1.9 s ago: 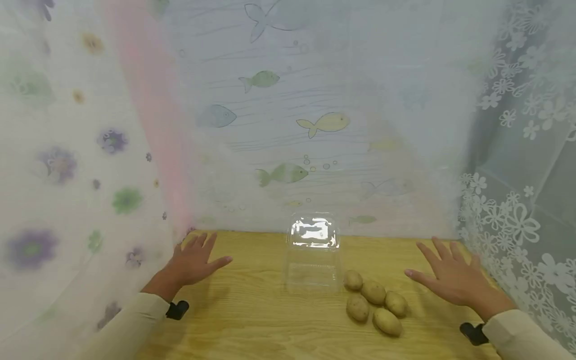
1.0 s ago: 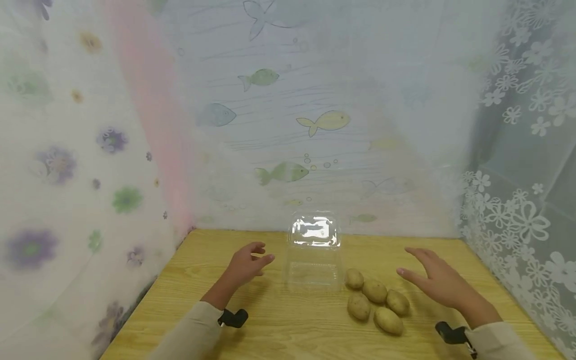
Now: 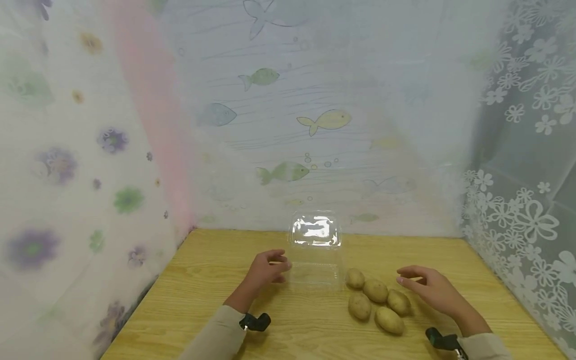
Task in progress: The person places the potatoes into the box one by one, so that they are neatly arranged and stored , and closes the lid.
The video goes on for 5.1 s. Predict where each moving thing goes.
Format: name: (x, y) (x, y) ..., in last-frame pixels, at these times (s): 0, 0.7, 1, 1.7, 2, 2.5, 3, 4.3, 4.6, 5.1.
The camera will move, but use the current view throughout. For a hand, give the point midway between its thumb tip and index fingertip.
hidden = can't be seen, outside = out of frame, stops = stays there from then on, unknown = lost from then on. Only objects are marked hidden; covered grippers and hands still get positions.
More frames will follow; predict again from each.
small yellow potato: (399, 302) (399, 302) (399, 302) (400, 302) (400, 302) (399, 303) (399, 303) (401, 301) (402, 299) (399, 287)
right hand: (394, 274) (395, 279) (398, 284) (396, 291) (396, 291) (397, 294) (396, 296) (397, 295) (397, 293) (394, 281)

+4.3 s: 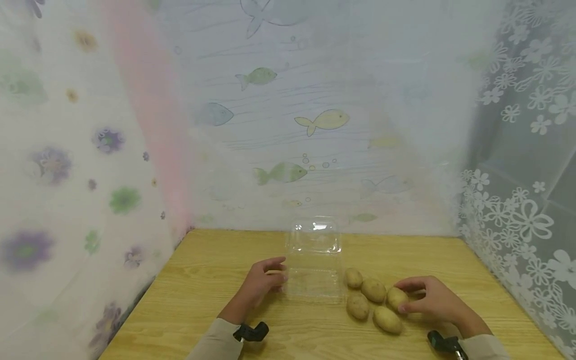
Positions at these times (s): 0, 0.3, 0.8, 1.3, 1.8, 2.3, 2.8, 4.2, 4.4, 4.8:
small yellow potato: (398, 300) (399, 298) (396, 286) (389, 272) (378, 267) (367, 262) (354, 261) (319, 260) (314, 262) (308, 263)
right hand: (394, 294) (394, 292) (391, 280) (384, 268) (374, 263) (362, 259) (349, 260) (313, 261) (309, 261) (301, 264)

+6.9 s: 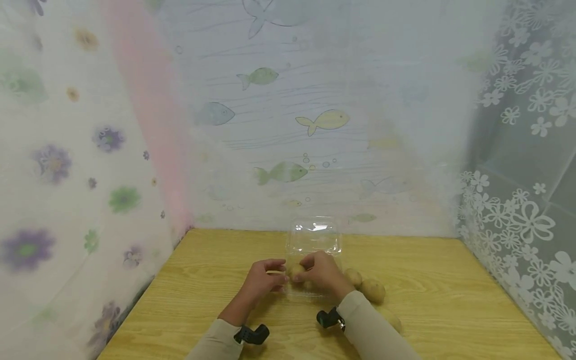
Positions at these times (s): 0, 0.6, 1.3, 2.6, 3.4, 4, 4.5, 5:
right hand: (293, 272) (296, 273) (296, 273) (316, 263) (358, 258) (374, 268) (378, 275) (378, 281)

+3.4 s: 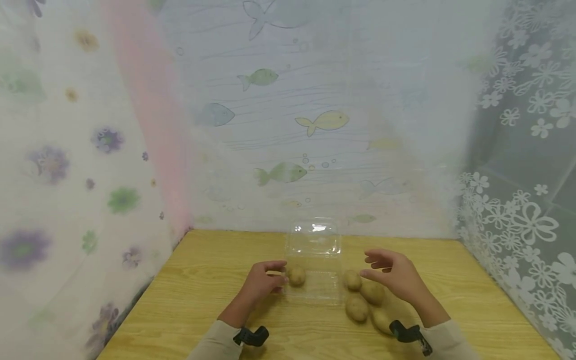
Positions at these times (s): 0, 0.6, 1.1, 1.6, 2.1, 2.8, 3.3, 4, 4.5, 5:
right hand: (359, 261) (376, 271) (380, 278) (379, 284) (378, 287) (373, 288) (372, 289) (373, 288) (374, 288) (375, 282)

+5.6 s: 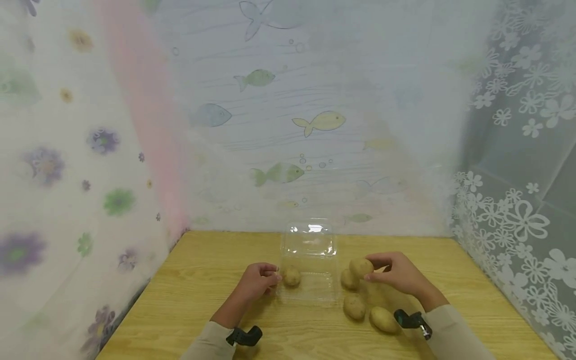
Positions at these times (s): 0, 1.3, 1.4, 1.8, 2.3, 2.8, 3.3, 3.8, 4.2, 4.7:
small yellow potato: (361, 268) (333, 255) (331, 255) (324, 257) (318, 261) (314, 266) (312, 271) (313, 276) stops
right hand: (361, 266) (330, 256) (329, 256) (322, 258) (315, 261) (311, 270) (308, 274) (309, 278) (309, 281) (310, 283)

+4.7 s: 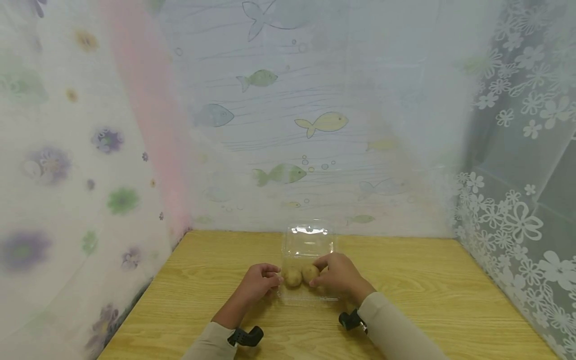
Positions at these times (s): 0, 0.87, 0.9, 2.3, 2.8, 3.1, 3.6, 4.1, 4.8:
right hand: (308, 276) (310, 276) (310, 276) (319, 264) (335, 256) (344, 253) (353, 254) (352, 258) (347, 271)

